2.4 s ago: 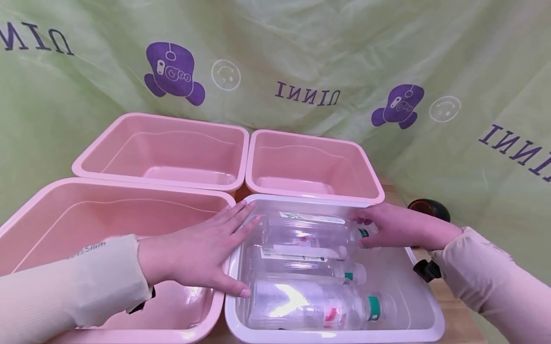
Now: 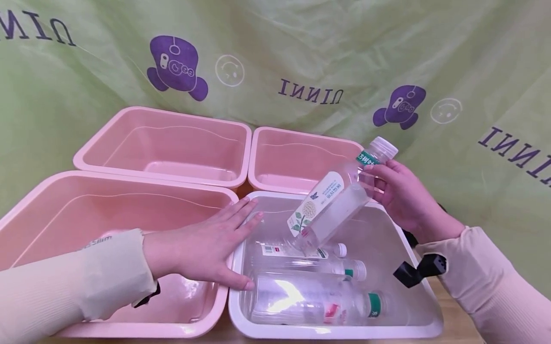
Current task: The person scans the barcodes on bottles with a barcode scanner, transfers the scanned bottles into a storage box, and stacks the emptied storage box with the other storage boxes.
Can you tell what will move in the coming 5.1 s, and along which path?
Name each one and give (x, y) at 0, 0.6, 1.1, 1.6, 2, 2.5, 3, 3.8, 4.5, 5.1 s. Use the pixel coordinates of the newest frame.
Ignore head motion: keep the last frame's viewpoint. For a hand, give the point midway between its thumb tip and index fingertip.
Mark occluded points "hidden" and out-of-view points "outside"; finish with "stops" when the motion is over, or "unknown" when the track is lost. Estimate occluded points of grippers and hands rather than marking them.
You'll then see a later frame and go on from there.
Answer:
clear tea bottle with flower label: (336, 203) (356, 194) (413, 174) (461, 158) (451, 175) (439, 186) (433, 194) (430, 189) (427, 140) (327, 162)
right hand: (366, 163) (387, 159) unknown

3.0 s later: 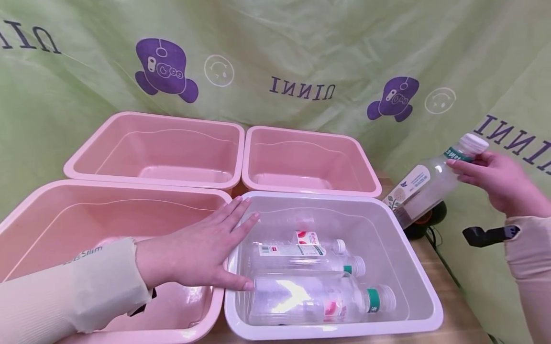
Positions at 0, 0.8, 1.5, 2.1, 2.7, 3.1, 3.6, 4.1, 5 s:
clear tea bottle with flower label: (429, 185) (426, 180) (420, 131) (321, 158) (306, 172) (299, 180) hidden hidden hidden
right hand: (453, 160) (450, 156) (459, 105) (348, 132) (325, 152) (325, 172) (342, 168) (349, 192) (336, 263)

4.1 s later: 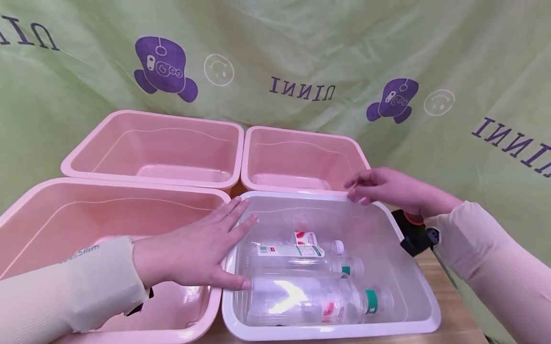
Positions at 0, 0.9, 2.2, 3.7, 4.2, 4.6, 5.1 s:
clear tea bottle with bird label: (301, 262) (297, 261) (286, 229) (371, 158) (401, 162) (421, 165) (445, 169)
right hand: (348, 193) (335, 264) (313, 200) (408, 125) unknown

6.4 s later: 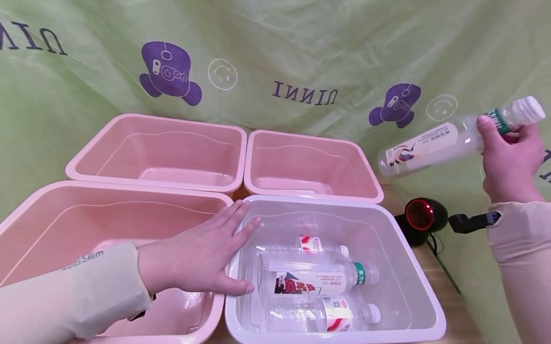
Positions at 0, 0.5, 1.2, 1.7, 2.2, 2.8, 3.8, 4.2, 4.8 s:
clear tea bottle with bird label: (449, 141) (368, 156) (314, 162) (307, 171) (299, 181) stops
clear tea bottle with red ship label: (313, 277) (313, 277) (313, 277) (313, 277) (313, 277) (313, 277) (313, 276) (307, 274) (293, 248)
right hand: (486, 116) (399, 127) (349, 139) (342, 156) (340, 161) (340, 202) (340, 274) (339, 257) (316, 205)

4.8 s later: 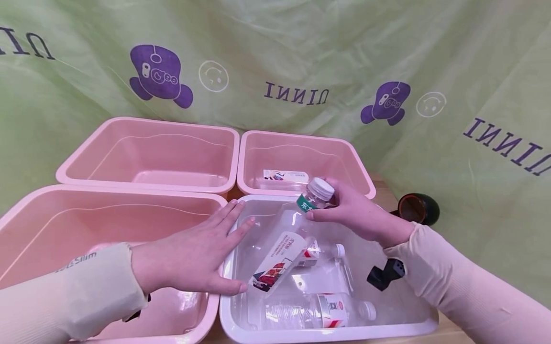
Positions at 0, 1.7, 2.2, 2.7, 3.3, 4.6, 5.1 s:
clear tea bottle with red ship label: (286, 247) (384, 157) (419, 155) (451, 154) (429, 178) (369, 147) (325, 159)
right hand: (308, 203) (420, 126) unknown

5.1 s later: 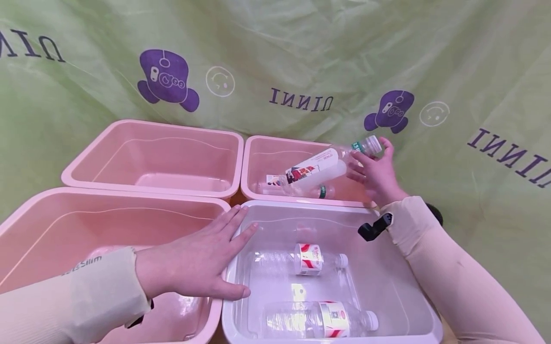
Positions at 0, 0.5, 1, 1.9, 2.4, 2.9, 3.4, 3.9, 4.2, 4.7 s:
clear tea bottle with red ship label: (329, 165) (303, 176) (296, 185) stops
small water bottle with red and white label: (300, 260) (300, 260) (300, 260) (300, 260) (300, 260) (299, 260) (308, 275) (291, 252) (285, 250) (276, 257)
right hand: (367, 143) (347, 161) (347, 170) (335, 229) (322, 247) (322, 256) (334, 280) (320, 242) (314, 230) (289, 233)

